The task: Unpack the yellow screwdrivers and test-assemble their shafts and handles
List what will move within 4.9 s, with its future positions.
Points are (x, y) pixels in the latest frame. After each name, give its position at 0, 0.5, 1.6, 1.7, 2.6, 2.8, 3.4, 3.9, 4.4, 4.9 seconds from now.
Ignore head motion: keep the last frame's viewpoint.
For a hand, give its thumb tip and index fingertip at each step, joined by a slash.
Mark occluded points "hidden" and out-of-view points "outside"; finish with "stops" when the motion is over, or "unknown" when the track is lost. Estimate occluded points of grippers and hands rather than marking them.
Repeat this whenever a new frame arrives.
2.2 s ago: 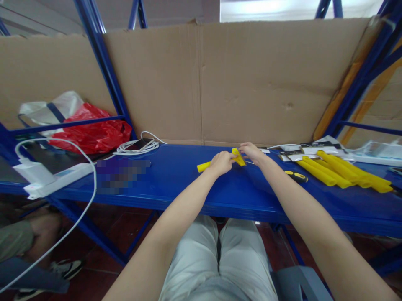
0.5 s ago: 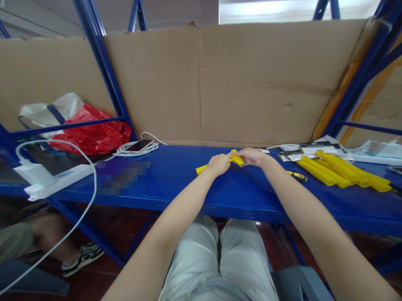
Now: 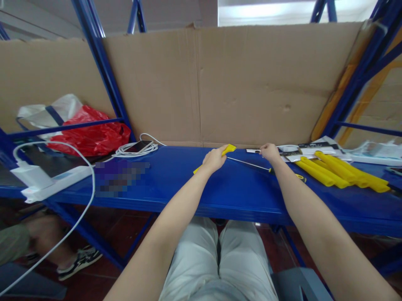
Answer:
yellow T-shaped scraper tool: (221, 154) (213, 156) (219, 164) stops
left hand: (224, 156)/(228, 145) (221, 150)/(222, 148) (229, 161)/(229, 158) (229, 161)/(229, 158) (229, 161)/(229, 158) (230, 162)/(229, 158) (229, 161)/(228, 158) (229, 160)/(228, 157) stops

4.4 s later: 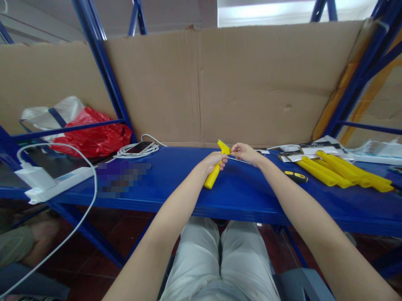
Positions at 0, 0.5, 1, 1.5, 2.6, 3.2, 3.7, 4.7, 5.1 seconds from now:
long screwdriver with black and yellow handle: (288, 174) (288, 174) (288, 174) (288, 174) (288, 174) (288, 174) (274, 171) (269, 143) (273, 143)
left hand: (228, 158)/(227, 155) (228, 159)/(228, 155) (229, 158)/(229, 154) (229, 156)/(229, 153) (230, 155)/(227, 151) (224, 155)/(223, 152) (224, 155)/(222, 152) (219, 159)/(219, 157) (218, 160)/(219, 158)
right hand: (231, 154)/(233, 150) (231, 154)/(232, 151) (232, 152)/(233, 146) (232, 151)/(233, 145) (232, 149)/(233, 142) (271, 155)/(272, 150) (293, 179)/(296, 176) (286, 134)/(288, 137) (293, 133)/(295, 135)

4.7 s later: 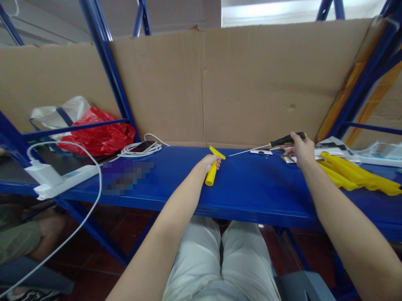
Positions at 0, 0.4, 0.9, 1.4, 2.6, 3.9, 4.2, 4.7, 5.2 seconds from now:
right hand: (289, 135)/(291, 137) (297, 134)/(298, 135) (299, 134)/(297, 135) (298, 134)/(298, 135) (296, 133)/(288, 136) (296, 133)/(295, 136) (295, 134)/(296, 136) (299, 132)/(293, 136) (294, 130)/(298, 137)

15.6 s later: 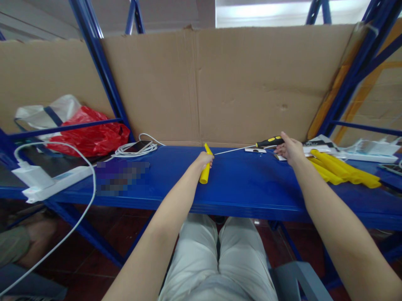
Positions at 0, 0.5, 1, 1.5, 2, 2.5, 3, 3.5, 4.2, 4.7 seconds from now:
long screwdriver with black and yellow handle: (258, 145) (258, 146) (261, 145) (263, 147) (244, 156) (235, 165) stops
left hand: (214, 158)/(214, 157) (214, 158)/(215, 157) (215, 158)/(216, 158) (215, 158)/(217, 158) (215, 158)/(216, 158) (216, 159)/(217, 158) (216, 158)/(217, 158) (215, 157)/(216, 155) (219, 164)/(222, 152) (219, 164)/(222, 153)
right hand: (279, 130)/(282, 139) (278, 133)/(281, 139) (283, 132)/(283, 137) (286, 134)/(286, 136) (264, 148)/(263, 152) (254, 169)/(251, 163) (252, 167)/(251, 163) (259, 164)/(260, 162) (259, 164)/(260, 164) (264, 162)/(259, 158)

